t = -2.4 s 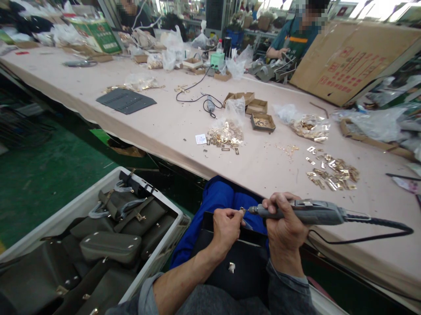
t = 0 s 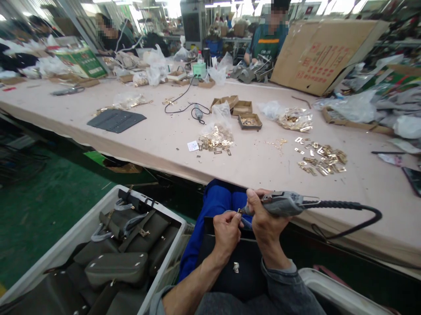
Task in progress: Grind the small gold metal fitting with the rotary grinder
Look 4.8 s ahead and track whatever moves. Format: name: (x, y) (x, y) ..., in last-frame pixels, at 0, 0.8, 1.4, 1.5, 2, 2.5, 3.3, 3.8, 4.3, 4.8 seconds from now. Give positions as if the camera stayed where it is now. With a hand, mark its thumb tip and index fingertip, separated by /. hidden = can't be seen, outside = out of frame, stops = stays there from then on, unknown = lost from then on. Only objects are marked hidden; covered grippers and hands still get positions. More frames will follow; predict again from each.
grey corded rotary tool: (276, 205) (350, 217) (346, 209) (346, 205) (312, 169) (286, 158) (283, 157) (282, 156) (295, 165) (280, 187)
small gold metal fitting: (239, 212) (237, 204) (237, 201) (237, 200) (234, 199) (234, 197) (234, 196) (235, 195) (236, 198) (237, 198)
left hand: (242, 213)/(244, 226) (239, 208)/(241, 202) (242, 202)/(243, 205) (242, 201)/(242, 206) (237, 199)/(238, 209) (236, 197)/(239, 206) (236, 196)/(239, 206) (237, 196)/(239, 206) (240, 198)/(241, 205) (239, 202)/(243, 204)
right hand: (248, 191)/(252, 198) (320, 193)/(327, 201) (324, 190)/(327, 195) (326, 188)/(329, 191) (309, 157)/(310, 160) (284, 145)/(285, 150) (283, 143)/(282, 151) (281, 144)/(282, 150) (290, 151)/(291, 156) (271, 178)/(275, 182)

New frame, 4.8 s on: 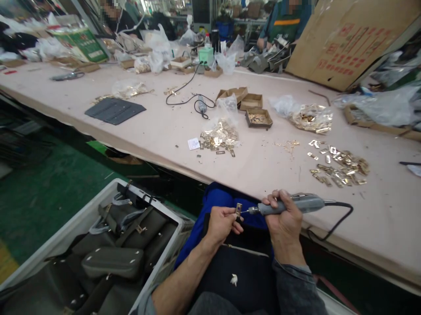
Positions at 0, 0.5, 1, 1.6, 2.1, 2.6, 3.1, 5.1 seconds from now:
grey corded rotary tool: (291, 205) (283, 207) (283, 208) (273, 205) (262, 205) (240, 207) (237, 211) (323, 198)
left hand: (240, 214)/(244, 216) (240, 216)/(243, 218) (240, 216)/(244, 218) (239, 217)/(244, 221) (238, 219)/(245, 218) (236, 222)/(240, 224) (238, 221)/(239, 224) (243, 218)/(241, 217)
right hand: (281, 193)/(284, 197) (274, 196)/(278, 199) (272, 195)/(277, 199) (257, 192)/(262, 196) (241, 197)/(245, 200) (220, 213)/(225, 210) (219, 216)/(224, 213) (324, 199)/(334, 205)

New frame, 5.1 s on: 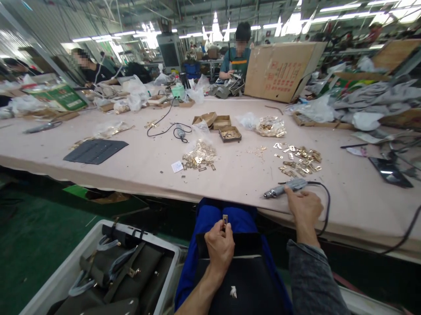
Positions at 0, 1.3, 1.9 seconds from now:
left hand: (230, 223)/(229, 223) (221, 229)/(226, 220) (222, 229)/(227, 222)
right hand: (291, 189)/(301, 192) (223, 218)/(222, 220) (223, 222)/(219, 219)

